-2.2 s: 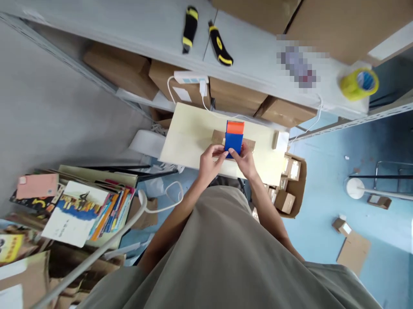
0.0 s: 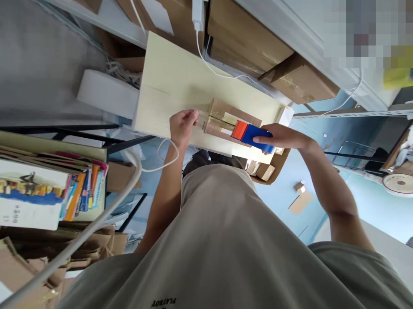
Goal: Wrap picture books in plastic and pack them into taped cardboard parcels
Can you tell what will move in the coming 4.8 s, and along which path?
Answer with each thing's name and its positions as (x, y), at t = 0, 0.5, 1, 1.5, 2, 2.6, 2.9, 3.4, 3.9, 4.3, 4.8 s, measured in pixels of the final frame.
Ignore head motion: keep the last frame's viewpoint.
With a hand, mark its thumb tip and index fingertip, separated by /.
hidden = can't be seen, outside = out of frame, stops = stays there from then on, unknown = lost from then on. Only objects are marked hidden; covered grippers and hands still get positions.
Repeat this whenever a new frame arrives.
blue and orange tape dispenser: (253, 136) (242, 128) (243, 130) (250, 132) (260, 130) (268, 128) (261, 126) (271, 132) (247, 141) (251, 160) (254, 162)
taped cardboard parcel: (231, 124) (231, 124) (231, 124) (237, 127) (230, 124) (232, 125) (232, 124) (240, 103) (226, 113) stops
left hand: (199, 107)/(195, 116) (202, 103)/(198, 111) (210, 104)/(205, 95) (225, 112)/(224, 103) (222, 112)/(221, 102) (227, 118)/(219, 99) (220, 120)/(211, 120) (205, 114)/(204, 109) (209, 129)/(204, 115) (240, 163)/(242, 157) (247, 164)/(245, 160)
right hand: (250, 142)/(259, 144) (238, 131)/(249, 134) (239, 133)/(249, 134) (244, 138)/(254, 138) unknown

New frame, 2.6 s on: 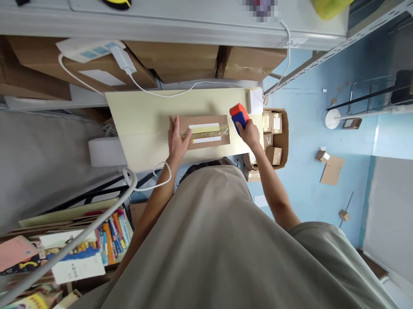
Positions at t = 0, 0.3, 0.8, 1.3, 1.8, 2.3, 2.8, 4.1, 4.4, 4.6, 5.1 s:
blue and orange tape dispenser: (240, 118) (230, 120) (236, 123) (225, 139) (231, 157) (234, 157) (242, 150) (238, 136) (239, 136) (234, 139) (236, 126)
taped cardboard parcel: (201, 132) (201, 132) (190, 113) (187, 127) (187, 125) (187, 125) (187, 125) (181, 118) (183, 119) (189, 119) (197, 118)
left hand: (192, 129)/(180, 116) (190, 133)/(183, 137) (172, 135)/(168, 132) (182, 146)/(171, 137) (216, 166)/(216, 159) (221, 164)/(221, 161) (219, 154)/(218, 156) (193, 134)/(186, 133) (200, 123)/(198, 127) (201, 129)/(197, 132) (202, 133)/(196, 136)
right hand: (235, 124)/(241, 126) (225, 120)/(232, 128) (234, 126)/(231, 130) (222, 146)/(225, 143) (228, 164)/(232, 158) (235, 165)/(237, 156) (249, 154)/(247, 145) (238, 143)/(242, 135) (239, 143)/(240, 135) (234, 146)/(234, 140) (238, 132)/(236, 125)

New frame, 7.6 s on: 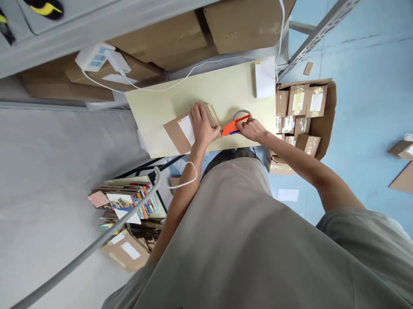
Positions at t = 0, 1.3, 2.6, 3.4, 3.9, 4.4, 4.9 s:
blue and orange tape dispenser: (236, 124) (240, 110) hidden outside stops
taped cardboard parcel: (190, 129) (193, 119) (194, 118) (196, 121) (217, 114) (226, 121) (221, 115)
left hand: (217, 125)/(203, 102) (221, 130)/(224, 119) (216, 133)/(210, 120) (184, 87)/(172, 84) (187, 117)/(192, 126) (212, 127)/(214, 127) (208, 138)/(202, 131)
right hand: (240, 129)/(239, 123) (235, 116)/(239, 115) (228, 102)/(228, 99) (228, 122)/(217, 126) (246, 112)/(244, 113) (243, 115)/(242, 120) (239, 138)/(239, 118)

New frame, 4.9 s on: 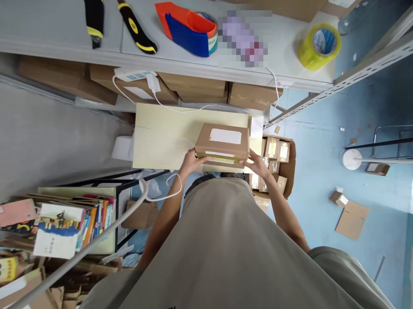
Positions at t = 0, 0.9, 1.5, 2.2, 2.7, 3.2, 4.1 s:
taped cardboard parcel: (223, 143) (204, 137) stops
white adhesive label: hidden (255, 126) (255, 127) (257, 140) (256, 143) (252, 150) (201, 147)
left hand: (212, 157)/(205, 152) (208, 132)/(209, 126) (239, 139)/(242, 137) (247, 144)/(249, 134) (245, 145)/(248, 136) unknown
right hand: (239, 161)/(239, 147) (255, 122)/(253, 115) (256, 119)/(252, 118) (263, 148)/(258, 151) (260, 154)/(255, 156) (257, 142)/(259, 146) (202, 136)/(214, 140)

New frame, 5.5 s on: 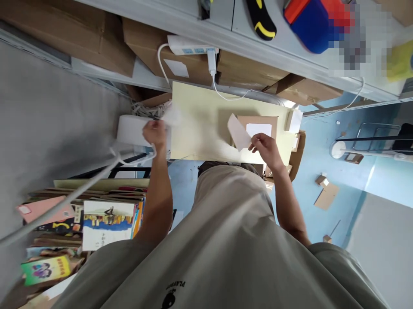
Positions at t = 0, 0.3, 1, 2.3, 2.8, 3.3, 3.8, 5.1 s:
white adhesive label: (239, 133) (247, 141) (262, 135) (276, 148) (265, 149) (260, 132) (255, 130) (254, 130)
right hand: (248, 138)/(250, 143) (253, 142)/(253, 147) (257, 155)/(253, 157) (288, 141)/(285, 144) (285, 155)/(283, 158) (275, 130)/(273, 136) (266, 127)/(265, 133) (263, 129)/(264, 132)

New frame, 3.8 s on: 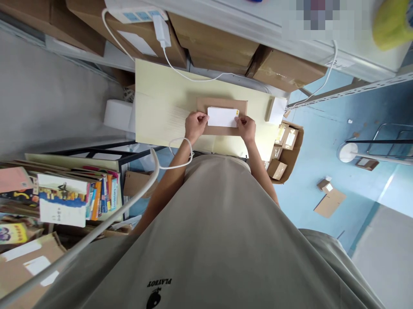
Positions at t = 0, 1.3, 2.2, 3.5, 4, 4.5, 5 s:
taped cardboard parcel: (222, 117) (222, 117) (222, 117) (223, 119) (223, 119) (233, 137) (265, 157)
left hand: (208, 117)/(207, 119) (207, 117)/(207, 120) (206, 117)/(208, 119) (211, 120)/(209, 119) (206, 129)/(201, 121) (208, 133)/(208, 124) (250, 146)/(250, 143)
right hand: (234, 114)/(236, 121) (235, 117)/(236, 121) (196, 131)/(208, 108) (219, 132)/(236, 119) (230, 136)/(246, 125) (252, 146)/(254, 139) (283, 168)/(277, 177)

